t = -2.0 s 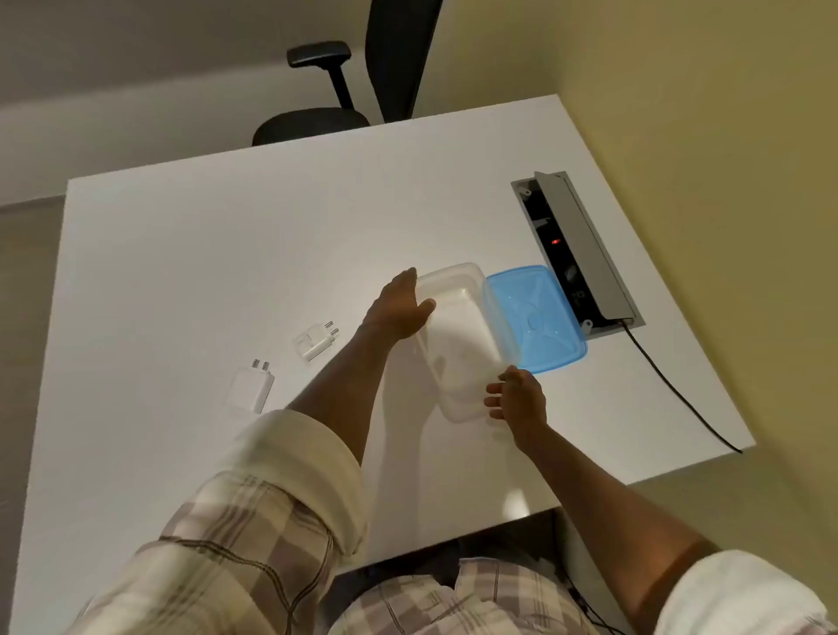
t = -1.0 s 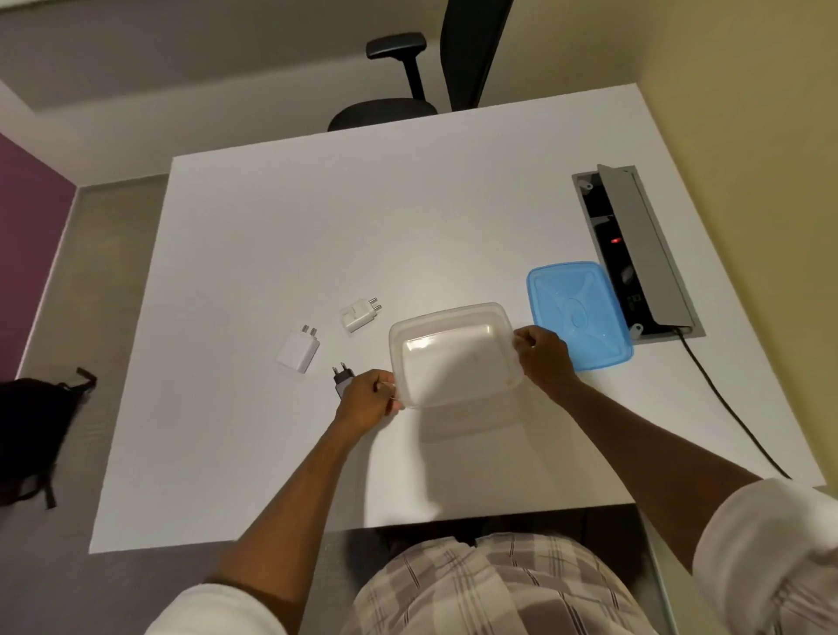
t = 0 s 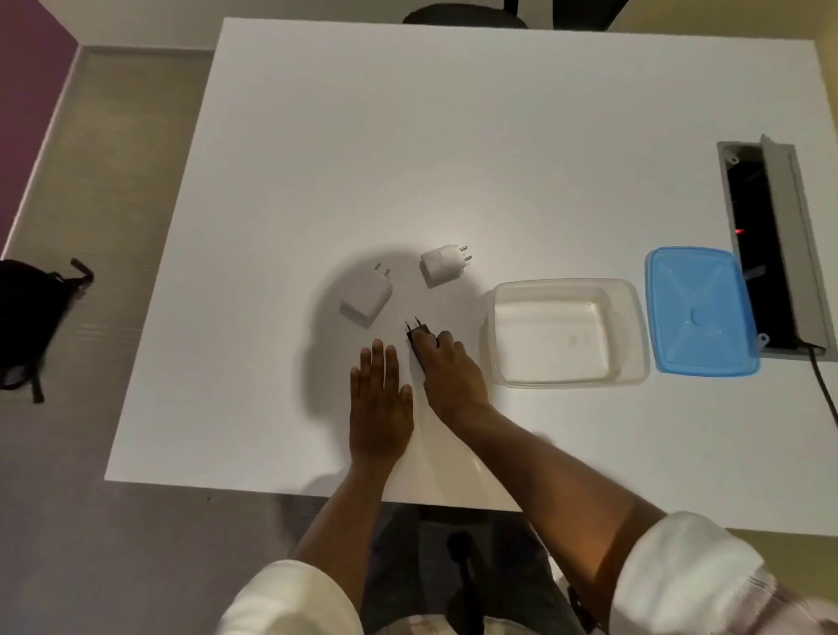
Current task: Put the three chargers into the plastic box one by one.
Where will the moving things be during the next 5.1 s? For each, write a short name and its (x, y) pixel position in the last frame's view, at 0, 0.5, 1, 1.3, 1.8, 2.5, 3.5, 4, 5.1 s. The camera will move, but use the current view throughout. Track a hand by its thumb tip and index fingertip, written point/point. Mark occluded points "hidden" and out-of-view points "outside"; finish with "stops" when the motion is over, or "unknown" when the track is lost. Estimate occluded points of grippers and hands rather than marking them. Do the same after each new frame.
black charger: (420, 342) (480, 336) (505, 333) (505, 336) (511, 340) stops
large white charger: (367, 295) (367, 295) (367, 295) (367, 295) (367, 295) (365, 301) (546, 335) (540, 339) (540, 339)
left hand: (401, 384)/(385, 350) (404, 387)/(384, 350) (404, 387)/(385, 349) (405, 388)/(385, 350) (368, 383)/(342, 346) (366, 381)/(340, 345) (411, 359)/(384, 321) stops
right hand: (430, 366)/(420, 333) (468, 365)/(492, 317) (503, 360)/(514, 328) (501, 369)/(509, 328) (373, 318)/(401, 275) (364, 325)/(375, 275) (557, 366)/(551, 310) (547, 348)/(551, 298) (444, 282)/(451, 235)

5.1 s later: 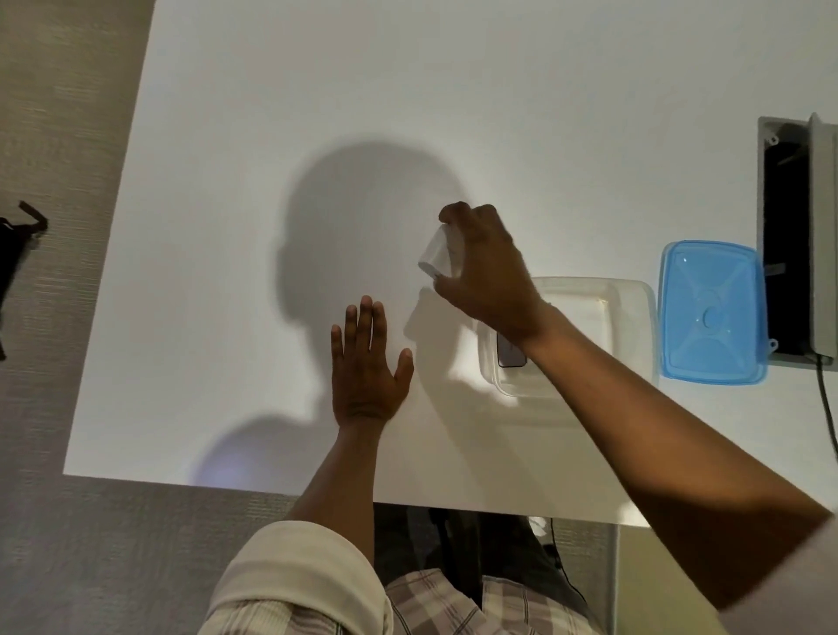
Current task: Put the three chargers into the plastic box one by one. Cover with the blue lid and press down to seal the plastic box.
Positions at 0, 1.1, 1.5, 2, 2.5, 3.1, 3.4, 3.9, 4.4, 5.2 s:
blue plastic lid: (712, 313) (712, 313) (712, 313) (712, 313) (717, 318) (717, 302) (747, 268) (652, 303) (580, 343) (568, 332)
small white charger: (443, 251) (578, 335) (579, 337) (579, 337) (579, 337) (579, 337) (579, 337) (579, 337) hidden hidden
left hand: (402, 351)/(372, 307) (399, 349)/(370, 307) (400, 349)/(373, 307) (551, 262)/(543, 221) (725, 265)/(696, 231) (757, 247)/(700, 234) (744, 189)/(696, 212) (609, 262)/(592, 237) (546, 330)/(536, 294) (552, 345)/(520, 291)
right hand: (443, 281)/(454, 225) (605, 354)/(572, 312) (606, 355)/(605, 297) (778, 358)/(791, 338) (782, 391)/(776, 388) (807, 353)/(790, 356) outside/(828, 324) (748, 354)/(758, 334) (653, 398)/(668, 361) (634, 382)/(648, 348)

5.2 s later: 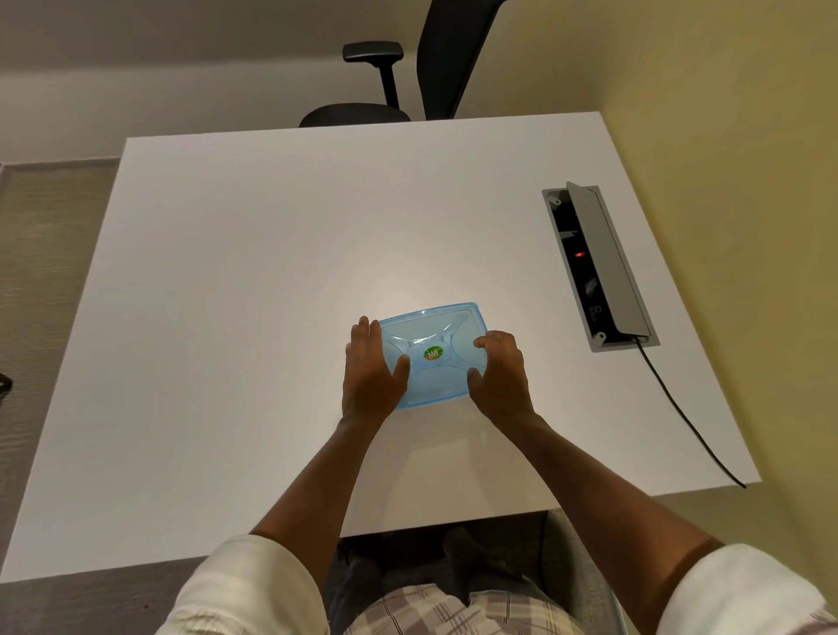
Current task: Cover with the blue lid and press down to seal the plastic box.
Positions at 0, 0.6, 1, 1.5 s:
left hand: (404, 361)/(379, 329) (421, 366)/(397, 327) (429, 365)/(398, 324) (433, 364)/(398, 323)
right hand: (475, 377)/(477, 349) (442, 352)/(456, 314) stops

